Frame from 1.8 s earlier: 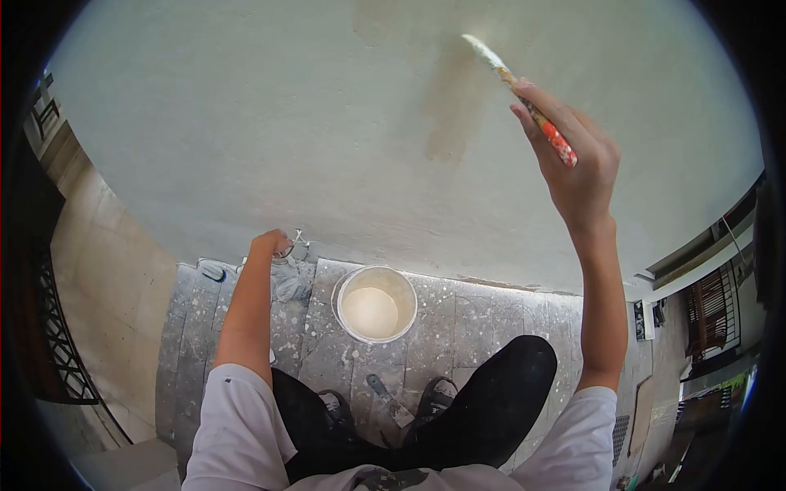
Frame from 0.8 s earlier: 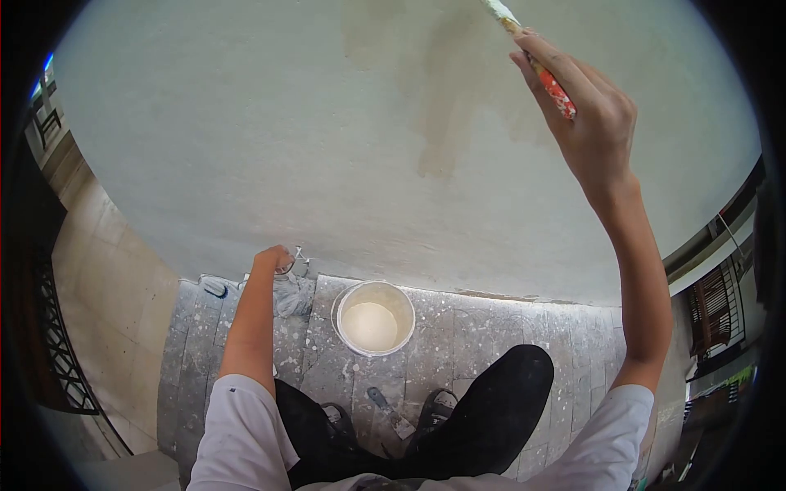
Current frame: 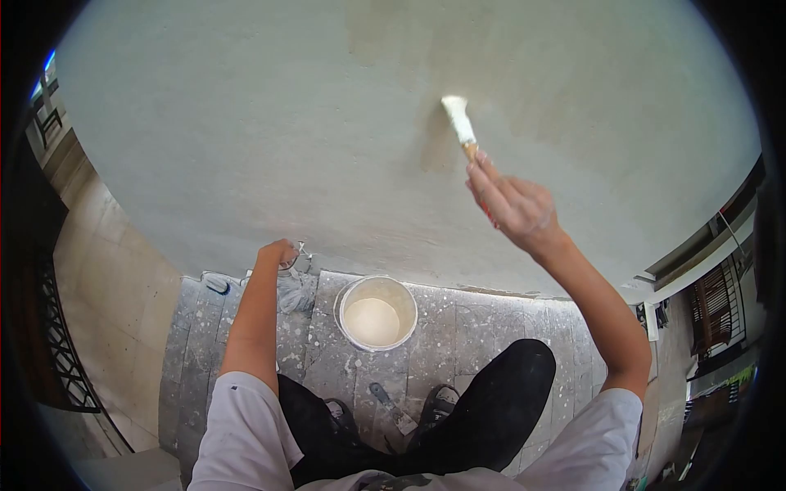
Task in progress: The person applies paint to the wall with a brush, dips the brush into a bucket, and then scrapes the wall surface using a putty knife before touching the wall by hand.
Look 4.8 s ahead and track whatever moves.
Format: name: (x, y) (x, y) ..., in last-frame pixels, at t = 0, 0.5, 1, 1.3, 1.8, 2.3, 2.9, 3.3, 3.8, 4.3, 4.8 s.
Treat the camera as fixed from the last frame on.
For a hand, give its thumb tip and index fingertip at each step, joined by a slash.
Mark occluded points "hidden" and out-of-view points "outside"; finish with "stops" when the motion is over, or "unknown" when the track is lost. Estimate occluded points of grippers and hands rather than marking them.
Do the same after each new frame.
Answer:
paintbrush with red-tipped handle: (472, 155) (403, 267) (389, 307) (387, 306) (378, 301) (386, 304) (547, 238) (490, 288) (378, 315) stops
left hand: (297, 254)/(291, 259) (291, 250)/(294, 247) (292, 260)/(287, 250) (297, 269)/(291, 258) (295, 265)/(292, 265) (389, 243)/(378, 245) (349, 257)/(344, 263) (328, 262)/(323, 268) (307, 263)/(303, 264) (297, 260)/(294, 263) (298, 261)/(295, 264)
right hand: (479, 181)/(480, 168) (401, 283)/(400, 272) (397, 311)/(403, 309) (400, 311)/(399, 306) (412, 316)/(413, 309) (412, 313)/(415, 309) (564, 244)/(556, 238) (515, 280)/(505, 282) (441, 300)/(438, 309) (410, 397)/(397, 399) (411, 391)/(398, 391)

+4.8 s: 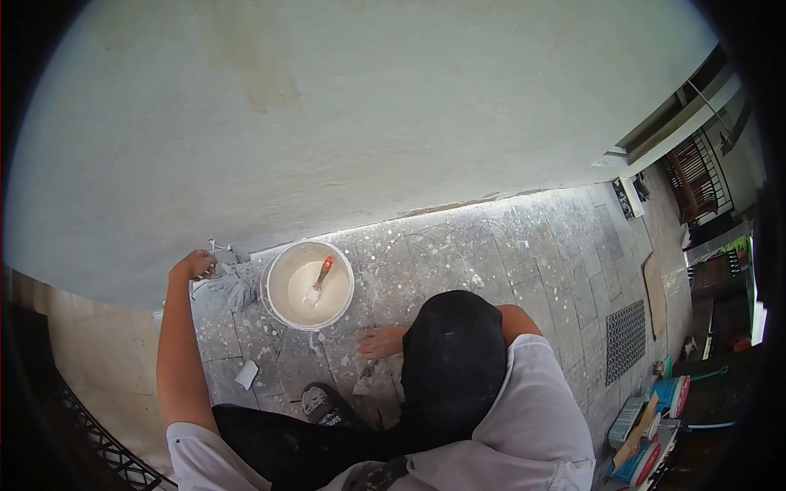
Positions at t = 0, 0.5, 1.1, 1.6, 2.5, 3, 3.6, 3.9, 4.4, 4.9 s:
metal putty knife with dark handle: (368, 372) (531, 212) (410, 183) (496, 140) (482, 133) (484, 130) (485, 129) (490, 119) (485, 125) (476, 110)
left hand: (215, 262)/(215, 266) (208, 270)/(211, 273) (200, 278)/(202, 280) stops
right hand: (383, 353)/(369, 357) (537, 229)/(545, 214) (446, 183)/(448, 161) (488, 161)/(485, 172) (477, 147)/(476, 157) (479, 143)/(477, 155) (480, 143)/(479, 159) (484, 139)/(483, 155) (479, 142)/(480, 157) (470, 130)/(470, 141)

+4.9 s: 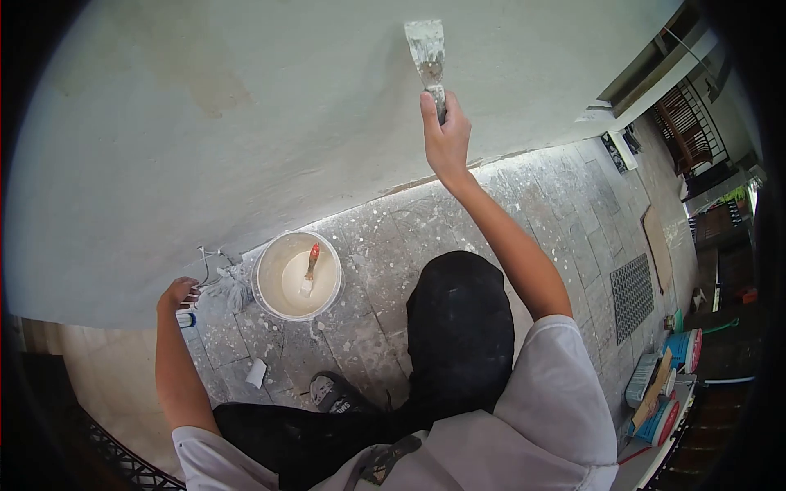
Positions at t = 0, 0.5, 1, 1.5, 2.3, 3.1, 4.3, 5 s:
metal putty knife with dark handle: (431, 75) (401, 102) (395, 129) (472, 73) (449, 77) (428, 153) (412, 112) (420, 113)
right hand: (425, 96)/(430, 108) (392, 126)/(398, 133) (390, 149)/(398, 152) (489, 90)/(490, 68) (471, 91)/(472, 71) (445, 166)/(452, 153) (439, 123)/(439, 108) (441, 125)/(441, 108)

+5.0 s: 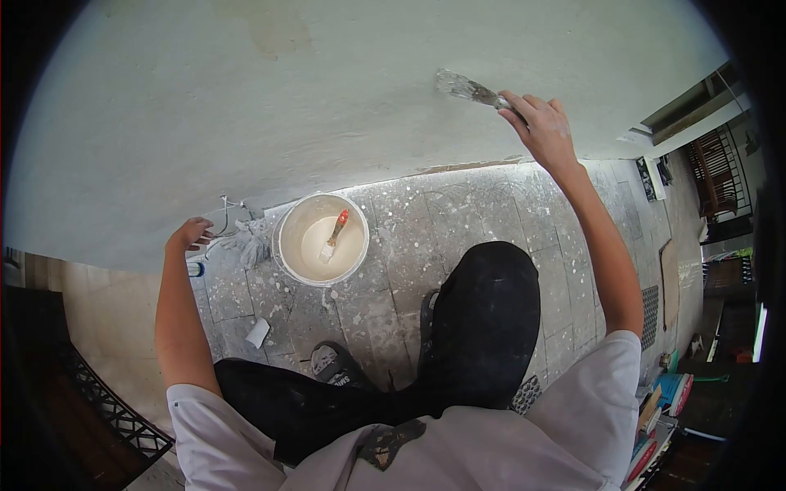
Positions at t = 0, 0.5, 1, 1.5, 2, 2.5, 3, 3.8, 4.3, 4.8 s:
metal putty knife with dark handle: (483, 96) (447, 102) (499, 43) (489, 42) (445, 39) (421, 207) (387, 177) (280, 150) (262, 191) (248, 194)
right hand: (502, 112)/(504, 95) (470, 118)/(471, 101) (525, 61)/(525, 45) (518, 59)/(517, 40) (473, 55)/(476, 37) (427, 215)/(428, 203) (405, 188)/(407, 174) (296, 160)/(308, 145) (278, 194)/(286, 184) (264, 201)/(269, 192)

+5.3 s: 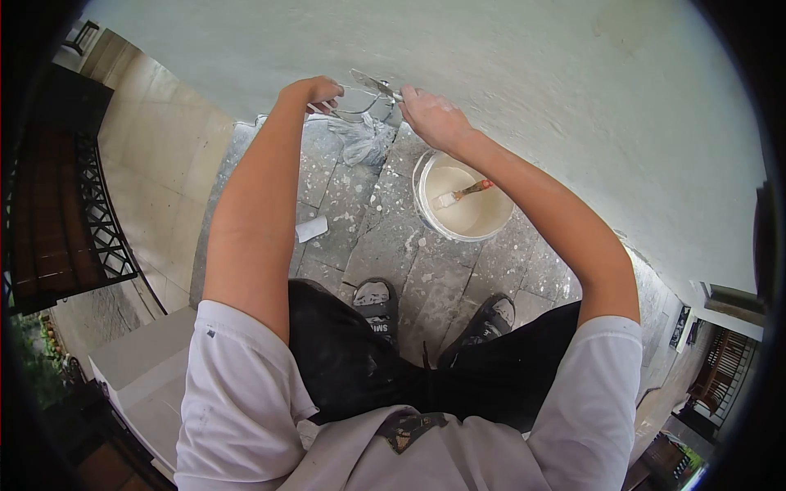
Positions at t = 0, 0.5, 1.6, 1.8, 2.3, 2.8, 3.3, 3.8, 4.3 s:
metal putty knife with dark handle: (384, 90) (461, 110) (452, 111) (433, 106) (489, 123) (481, 123) (508, 138) (560, 186) (531, 163)
left hand: (340, 93)/(338, 94) (347, 92)/(345, 93) (350, 91)/(349, 92) (345, 94)/(344, 95) (344, 93)/(342, 94) (350, 91)/(347, 93) (344, 95)/(341, 98) (359, 93)/(356, 95) (339, 97)/(337, 102)
right hand: (405, 106)/(413, 100) (473, 129)/(481, 124) (468, 129)/(471, 123) (445, 121)/(451, 116) (502, 139)/(510, 133) (493, 139)/(500, 135) (521, 151)/(527, 146) (565, 198)/(571, 198) (535, 177)/(543, 176)

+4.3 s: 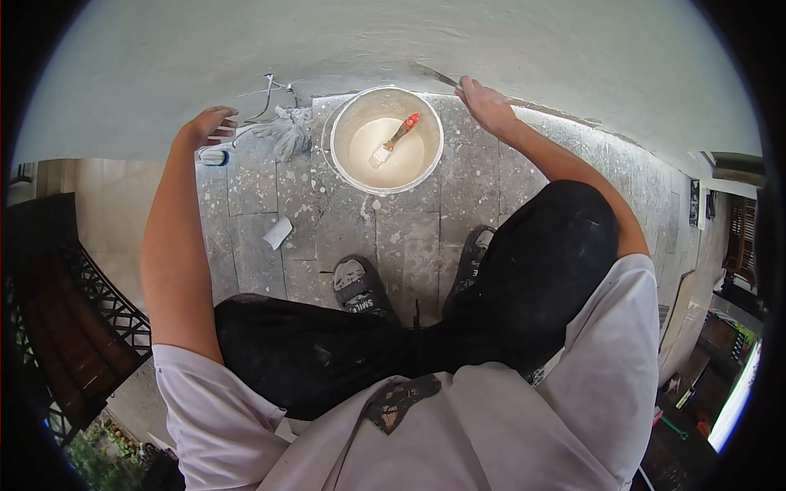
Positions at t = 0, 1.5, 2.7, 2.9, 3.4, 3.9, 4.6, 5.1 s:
metal putty knife with dark handle: (447, 81) (513, 114) (572, 121) (569, 116) (584, 135) (576, 121) (523, 96) (540, 91)
left hand: (232, 111)/(237, 115) (240, 101)/(245, 105) (242, 101)/(247, 106) (244, 99)/(249, 104) (241, 100)/(247, 105) (240, 103)/(245, 107) (244, 99)/(250, 104) (252, 92)/(257, 96)
right hand: (457, 94)/(467, 89) (521, 117)/(524, 110) (588, 124)/(586, 121) (584, 119)/(583, 116) (588, 134)/(590, 130) (586, 128)/(587, 125) (535, 104)/(538, 98) (550, 99)/(551, 92)

